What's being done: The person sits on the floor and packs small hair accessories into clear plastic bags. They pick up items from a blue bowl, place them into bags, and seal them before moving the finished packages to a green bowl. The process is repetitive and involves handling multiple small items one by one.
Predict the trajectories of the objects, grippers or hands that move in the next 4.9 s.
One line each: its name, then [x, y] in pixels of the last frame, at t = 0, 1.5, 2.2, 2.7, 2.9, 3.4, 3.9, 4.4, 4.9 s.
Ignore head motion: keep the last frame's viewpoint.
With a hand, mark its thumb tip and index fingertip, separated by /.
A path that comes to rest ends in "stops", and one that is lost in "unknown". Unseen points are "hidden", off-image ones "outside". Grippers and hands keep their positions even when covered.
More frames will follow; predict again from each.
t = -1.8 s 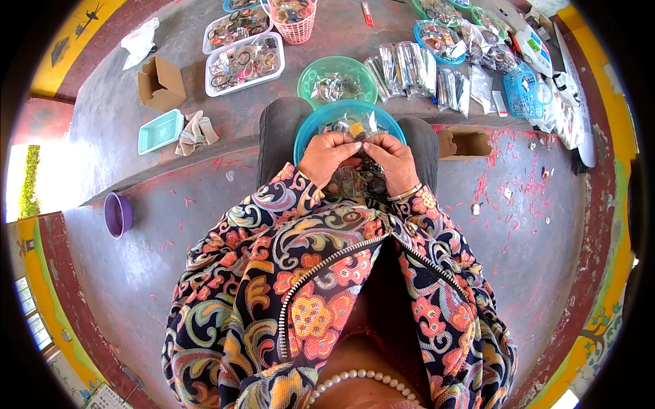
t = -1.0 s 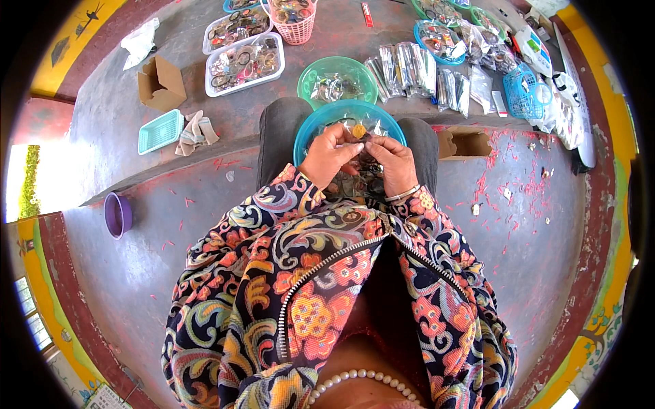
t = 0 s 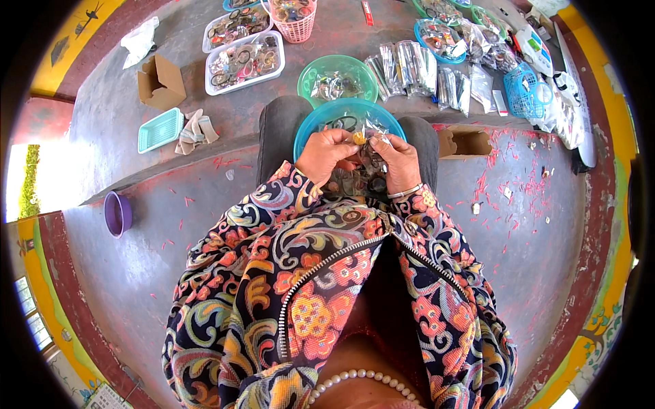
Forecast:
clear bag with yellow-charm hair tie: [365, 144] [370, 147] [372, 140] [370, 139] [371, 140] [373, 143] [385, 81] [344, 97] [326, 97]
left hand: [356, 146]/[361, 142] [355, 137]/[362, 139] [353, 130]/[358, 142] [361, 147]/[364, 146] [364, 153]/[365, 148] [364, 160]/[368, 151] [323, 131]/[323, 114] [325, 146]/[331, 127] [322, 143]/[328, 130]
right hand: [376, 142]/[373, 140] [377, 138]/[373, 136] [386, 137]/[381, 136] [373, 143]/[373, 147] [374, 144]/[374, 146] [393, 132]/[389, 130] [408, 77]/[404, 77] [366, 87]/[366, 89] [371, 84]/[368, 85]

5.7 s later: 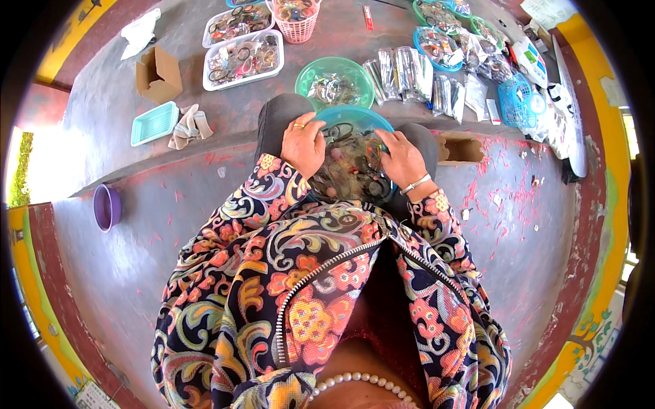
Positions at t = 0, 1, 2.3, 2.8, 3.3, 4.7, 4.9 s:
clear bag with orange hair ties: [374, 155] [388, 128] [367, 139] [367, 138] [366, 137] [334, 99] [337, 94]
left hand: [319, 134]/[321, 123] [357, 129]/[362, 130] [349, 133]/[353, 137] [346, 132]/[353, 135] [345, 132]/[350, 134] [304, 88]/[305, 82] [313, 79]/[315, 75]
right hand: [387, 151]/[380, 133] [409, 126]/[407, 124] [391, 130]/[384, 129] [386, 133]/[383, 132] [386, 133]/[382, 132] [398, 134]/[394, 130] [395, 132]/[391, 128]

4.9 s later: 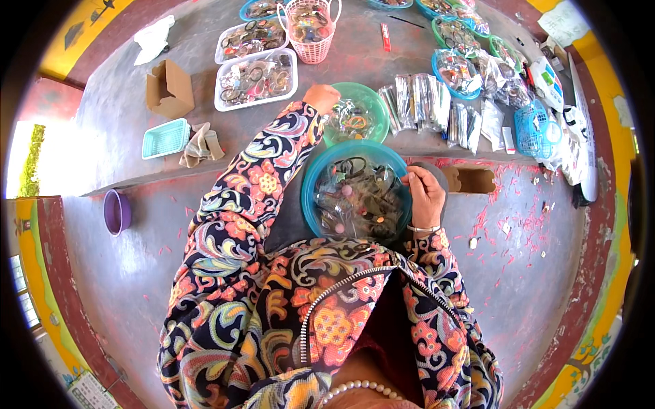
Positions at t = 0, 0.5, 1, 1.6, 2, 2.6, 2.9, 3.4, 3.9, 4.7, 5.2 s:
clear bag with black hair ties: hidden hidden [359, 180] [371, 161] [383, 187] [391, 188] [388, 189] [386, 191] [385, 194] [380, 178] [382, 182]
left hand: [336, 104]/[338, 100] [338, 164]/[340, 157] [344, 179]/[349, 165] [347, 166]/[353, 153] [360, 181]/[368, 173] [368, 183]/[373, 177] [363, 177]/[368, 173] [360, 175]/[365, 172] [365, 180]/[371, 182] [354, 167]/[361, 170] [355, 168]/[364, 171]
right hand: [415, 175]/[411, 170] [411, 175]/[408, 170] [409, 177]/[406, 170] [410, 177]/[408, 168] [405, 188]/[396, 179] [410, 184]/[406, 179] [406, 185]/[402, 181] [404, 186]/[400, 182] [401, 187]/[398, 183] [401, 185]/[395, 189] [405, 184]/[399, 182]

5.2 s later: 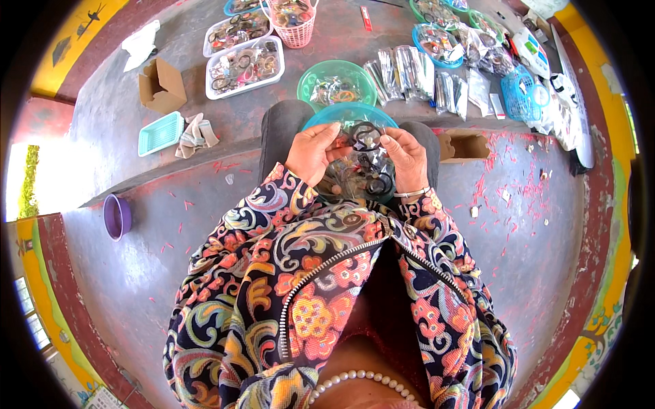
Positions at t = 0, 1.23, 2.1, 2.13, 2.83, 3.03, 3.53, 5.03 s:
clear bag with black hair ties: [363, 137] [370, 146] [370, 147] [370, 147] [361, 135] [319, 82] [325, 91] [332, 94]
clear bag with pink-bead hair tie: hidden hidden hidden hidden hidden hidden [325, 157] [339, 157]
left hand: [334, 126]/[344, 129] [347, 159]/[355, 119] [344, 131]/[352, 139] [344, 131]/[352, 138] [331, 119]/[341, 127] [295, 79]/[304, 86] [311, 69]/[311, 73] [330, 149]/[336, 134]
right hand: [387, 136]/[382, 137] [393, 137]/[389, 140] [391, 138]/[387, 134] [392, 139]/[387, 134] [399, 130]/[387, 132] [407, 126]/[393, 130] [405, 128]/[390, 135] [406, 143]/[393, 148]

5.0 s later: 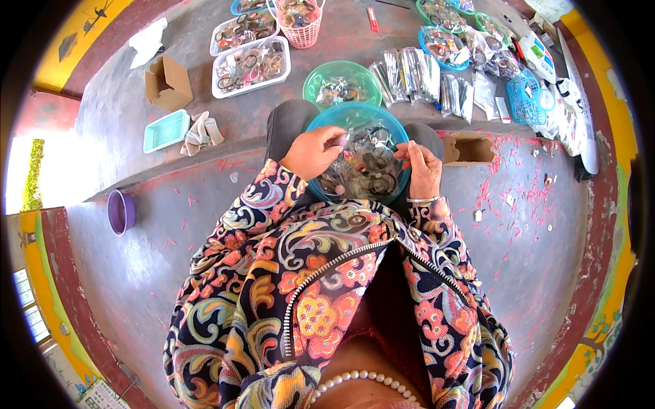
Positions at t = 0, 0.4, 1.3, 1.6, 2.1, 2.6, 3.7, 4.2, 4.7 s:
clear bag with pink-bead hair tie: [347, 156] [347, 154] [370, 158] [372, 158] [377, 162] [369, 159] stops
left hand: [338, 149]/[344, 134] [344, 144]/[355, 138] [362, 156]/[365, 153] [364, 161]/[365, 162] [367, 159]/[371, 157] [370, 166]/[369, 169] [366, 162]/[366, 166] [362, 154]/[363, 157] [367, 163]/[364, 167]
right hand: [414, 144]/[401, 149] [410, 143]/[400, 144] [387, 152]/[383, 149] [383, 153]/[379, 149] [391, 150]/[386, 150] [381, 153]/[376, 149] [378, 155]/[376, 158] [370, 163]/[368, 163] [374, 158]/[370, 154]

